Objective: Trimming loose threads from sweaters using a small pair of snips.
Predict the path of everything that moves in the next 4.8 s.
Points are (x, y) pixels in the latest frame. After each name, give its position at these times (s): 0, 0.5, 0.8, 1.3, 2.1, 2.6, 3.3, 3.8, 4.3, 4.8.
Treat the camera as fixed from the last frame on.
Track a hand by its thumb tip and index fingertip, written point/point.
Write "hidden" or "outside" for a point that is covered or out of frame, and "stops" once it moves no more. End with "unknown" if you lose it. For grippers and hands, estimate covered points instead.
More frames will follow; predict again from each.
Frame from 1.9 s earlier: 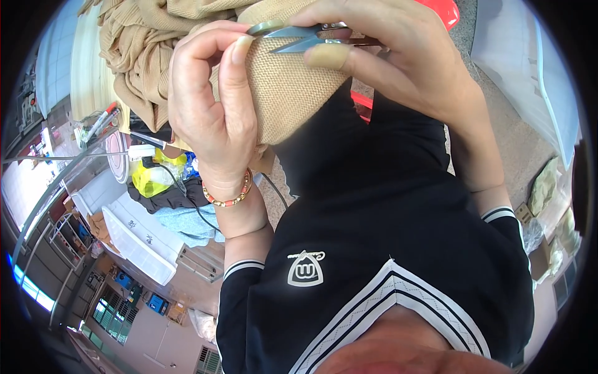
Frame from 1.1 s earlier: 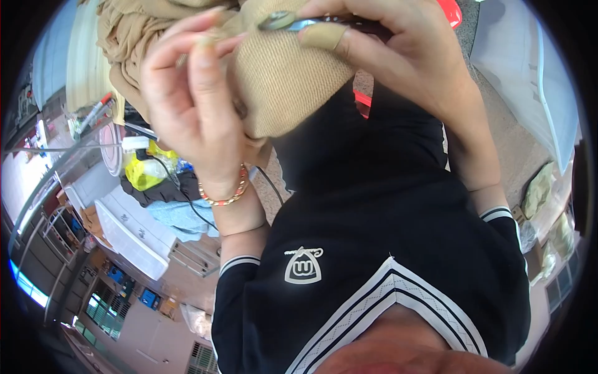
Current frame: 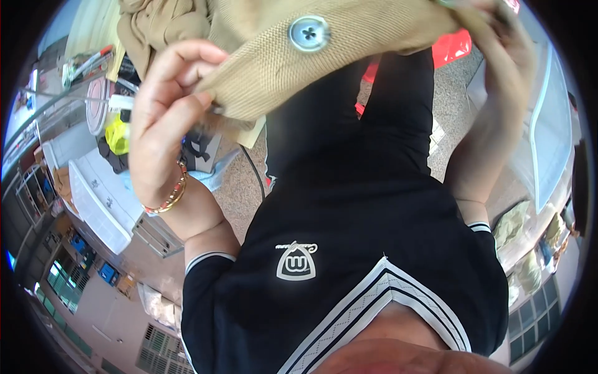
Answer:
small metal thread snips: (495, 23) (401, 49) (370, 53) (356, 27) (349, 4) (346, 2) (333, 5) (339, 2) outside outside
tan buttoned knit cardigan: (299, 51) (302, 45) (307, 53) (306, 49) (303, 42) (309, 36) (298, 40) (303, 40) (312, 41) (312, 39)
left hand: (199, 90)/(211, 47) (290, 59)/(280, 35) (294, 41)/(292, 31) (272, 4)/outside outside outside outside outside outside outside
right hand: (474, 16)/outside (376, 64)/(378, 16) (359, 82)/(354, 29) (368, 58)/(356, 3) (374, 28)/outside (367, 20)/outside (359, 25)/outside (354, 24)/outside (366, 19)/outside (359, 1)/outside

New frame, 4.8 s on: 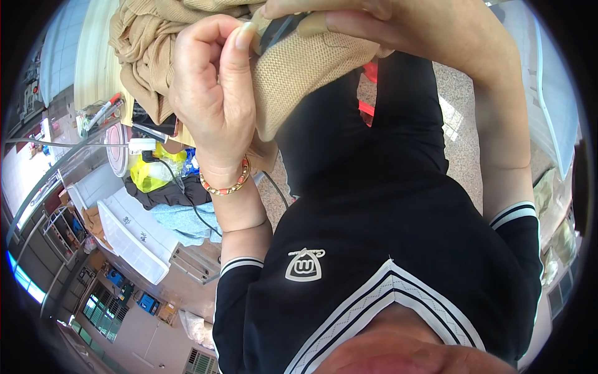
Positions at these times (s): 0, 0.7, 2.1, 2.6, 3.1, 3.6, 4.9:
small metal thread snips: (285, 24) (349, 12) (342, 70) (313, 41) (306, 28) (308, 29) outside
tan buttoned knit cardigan: (294, 70) (280, 75) (283, 91) (284, 87) (284, 73) (286, 76) (303, 82)
left hand: (242, 30)/(238, 25) (177, 86)/(193, 77) (264, 69)/(254, 50) (253, 51)/(245, 47) (245, 48)/(232, 37) (245, 49)/(230, 39) (248, 120)/(220, 74)
right hand: (326, 21)/(295, 7) (327, 45)/outside (350, 83)/(326, 44) (327, 55)/(300, 13) (320, 41)/(297, 6) (325, 34)/(304, 9) (396, 19)/(396, 5)

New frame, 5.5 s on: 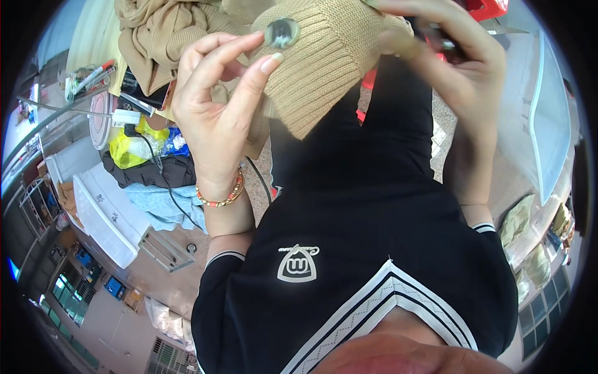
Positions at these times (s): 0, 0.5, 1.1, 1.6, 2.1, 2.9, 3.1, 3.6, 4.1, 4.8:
small metal thread snips: (437, 37) (317, 19) (319, 16) (322, 12) (320, 16) (351, 0) (334, 16) (313, 15) (292, 16) (396, 6)
tan buttoned knit cardigan: (313, 61) (303, 73) (305, 70) (306, 69) (305, 67) (312, 60) (305, 64) (299, 66) (292, 71) (307, 43)
left hand: (272, 64)/(259, 37) (258, 42)/(253, 34) (256, 45)/(255, 32) (267, 34)/(262, 24) (262, 29)/(260, 21) (268, 14)/(261, 10) (262, 16)/(256, 12) (254, 15)/(246, 9) (259, 14)/(246, 19) (260, 54)/(242, 33)
right hand: (393, 50)/(380, 4) (321, 41)/(287, 13) (322, 35)/outside (316, 24)/(288, 0) (321, 24)/(294, 6) (352, 28)/outside (354, 37)/outside (353, 26)/outside (322, 29)/outside (374, 23)/(367, 3)

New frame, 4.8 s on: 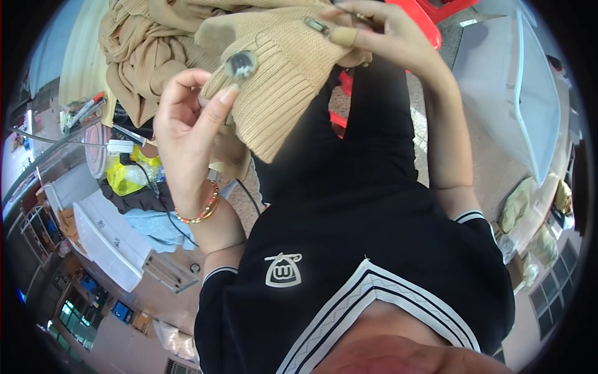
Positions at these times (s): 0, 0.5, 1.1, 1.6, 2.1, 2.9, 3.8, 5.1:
small metal thread snips: (360, 19) (409, 43) (355, 74) (297, 72) (281, 77) (314, 93) (277, 106) (296, 111)
tan buttoned knit cardigan: (276, 70) (254, 34) (257, 71) (240, 70) (236, 66) (256, 99) (238, 100) (248, 89)
left hand: (232, 89)/(215, 69) (152, 88)/(138, 78) (194, 106)/(211, 90) (210, 94)/(211, 68) (213, 96)/(208, 69) (188, 107)/(169, 97) (261, 119)/(247, 117) (258, 123)/(255, 118)
right hand: (338, 39)/(332, 19) (376, 41)/(393, 24) (343, 97)/(327, 49) (303, 104)/(274, 44) (302, 102)/(268, 56) (323, 119)/(294, 63) (316, 126)/(281, 89) (319, 135)/(295, 87)

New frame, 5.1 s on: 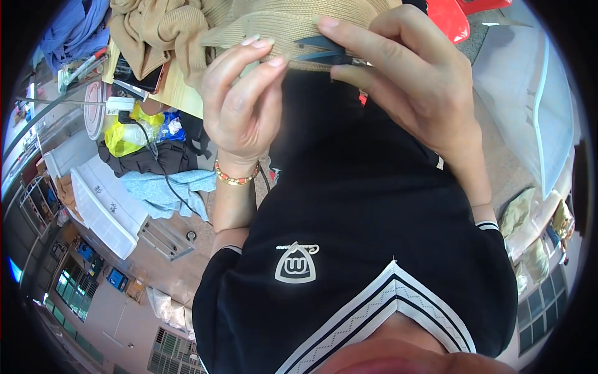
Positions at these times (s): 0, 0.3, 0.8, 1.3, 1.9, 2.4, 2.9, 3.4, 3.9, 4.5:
small metal thread snips: (332, 52) (320, 49) (470, 46) (413, 22) (535, 71) hidden hidden hidden (438, 67) (426, 55)
tan buttoned knit cardigan: (276, 23) (276, 27) (303, 3) outside outside outside (447, 76) (416, 8) hidden hidden
left hand: (278, 69)/(279, 58) (277, 63)/(279, 56) (201, 4)/outside (205, 24)/(201, 16) outside unknown
right hand: (354, 84)/(334, 24) (352, 80)/(331, 31) (424, 42)/outside (391, 28)/outside (536, 83)/(507, 63) (492, 21)/(472, 2) (495, 88)/(478, 66) (497, 67)/(484, 49) (424, 64)/(418, 58) (410, 57)/(404, 54)

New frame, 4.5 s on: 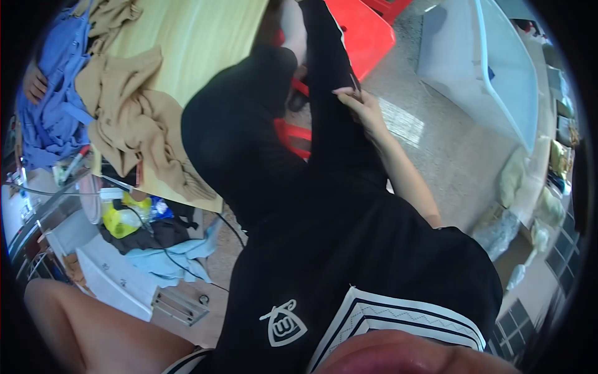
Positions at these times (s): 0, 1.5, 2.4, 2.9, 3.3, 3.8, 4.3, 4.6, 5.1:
small metal thread snips: (356, 86) (358, 85) (371, 87) (372, 86) (366, 85) (365, 87) (364, 89) (359, 88) (380, 68)
tan buttoned knit cardigan: (136, 117) (136, 117) (136, 117) (136, 117) (156, 107) (98, 49) (179, 56) (208, 42) (212, 103)
right hand: (341, 95)/(336, 93) (348, 91)/(340, 94) (355, 90)/(347, 94) (358, 90)/(349, 92) (355, 89)/(345, 93) (352, 92)/(343, 94) (350, 91)/(340, 93) (347, 93)/(337, 94) (349, 72)/(335, 61)

